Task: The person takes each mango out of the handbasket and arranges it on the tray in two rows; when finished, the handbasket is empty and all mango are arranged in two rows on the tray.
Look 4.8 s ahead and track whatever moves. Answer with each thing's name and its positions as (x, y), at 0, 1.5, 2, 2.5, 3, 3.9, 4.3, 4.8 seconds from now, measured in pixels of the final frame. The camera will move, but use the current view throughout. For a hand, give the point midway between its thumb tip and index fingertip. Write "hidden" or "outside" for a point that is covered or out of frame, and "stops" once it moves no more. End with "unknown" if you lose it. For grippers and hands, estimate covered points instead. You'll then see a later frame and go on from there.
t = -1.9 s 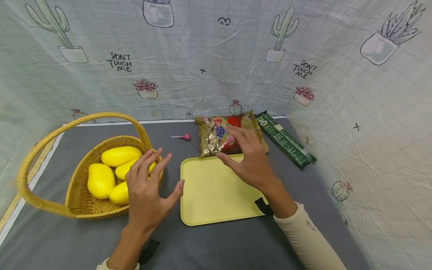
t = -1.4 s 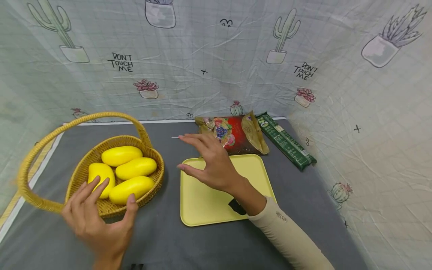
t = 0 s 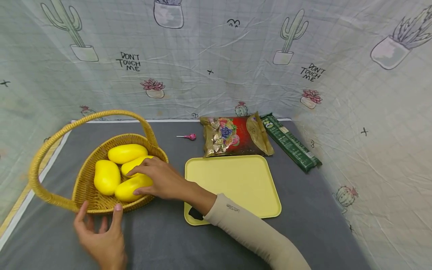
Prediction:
yellow mango: (134, 187) (131, 177) (150, 166) (183, 161) (196, 165) (198, 168) stops
right hand: (129, 186) (132, 176) (152, 164) (183, 157) (195, 161) (197, 162) (190, 157) (161, 155)

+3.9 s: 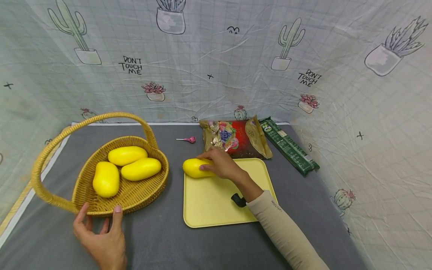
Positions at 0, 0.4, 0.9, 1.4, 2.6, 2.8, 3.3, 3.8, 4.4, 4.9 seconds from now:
yellow mango: (141, 170) (141, 170) (141, 170) (141, 170) (136, 175) (134, 176) (134, 171) (157, 165) (197, 162) (227, 159)
right hand: (196, 164) (190, 159) (161, 157) (138, 169) (133, 177) (132, 178) (134, 174) (157, 169) (196, 164) (225, 162)

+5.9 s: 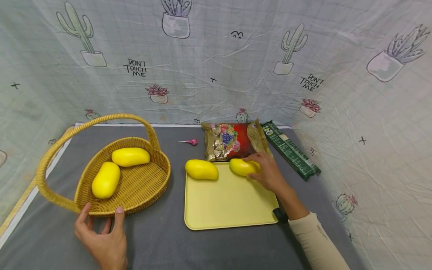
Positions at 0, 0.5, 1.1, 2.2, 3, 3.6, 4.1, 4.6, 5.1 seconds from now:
yellow mango: (131, 157) (131, 157) (131, 157) (131, 157) (128, 158) (131, 168) (134, 167) (142, 166) (165, 169)
right hand: (244, 169) (234, 166) (180, 160) (126, 163) (124, 162) (128, 169) (131, 170) (142, 169) (165, 173)

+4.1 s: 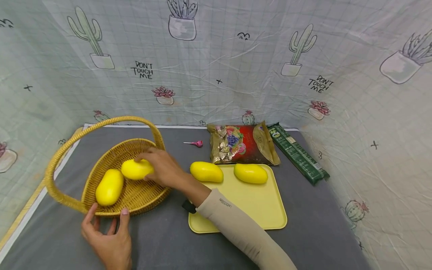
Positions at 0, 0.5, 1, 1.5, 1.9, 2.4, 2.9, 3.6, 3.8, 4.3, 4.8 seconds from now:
yellow mango: (139, 169) (147, 168) (169, 172) (195, 182) (204, 194) (204, 197) (202, 200) (198, 207) stops
right hand: (137, 171) (146, 171) (170, 175) (195, 185) (204, 196) (204, 199) (198, 197) (150, 191) (137, 190) (116, 186) (101, 190)

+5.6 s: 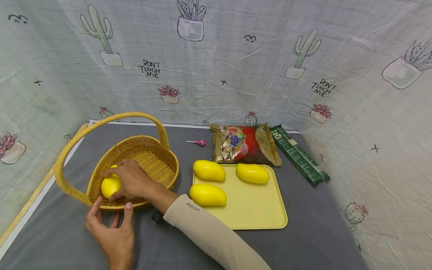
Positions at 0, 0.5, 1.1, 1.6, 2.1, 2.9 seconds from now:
yellow mango: (112, 184) (116, 180) (122, 176) (136, 173) (164, 172) (219, 181)
right hand: (102, 189) (107, 188) (112, 183) (129, 180) (158, 181) (216, 188)

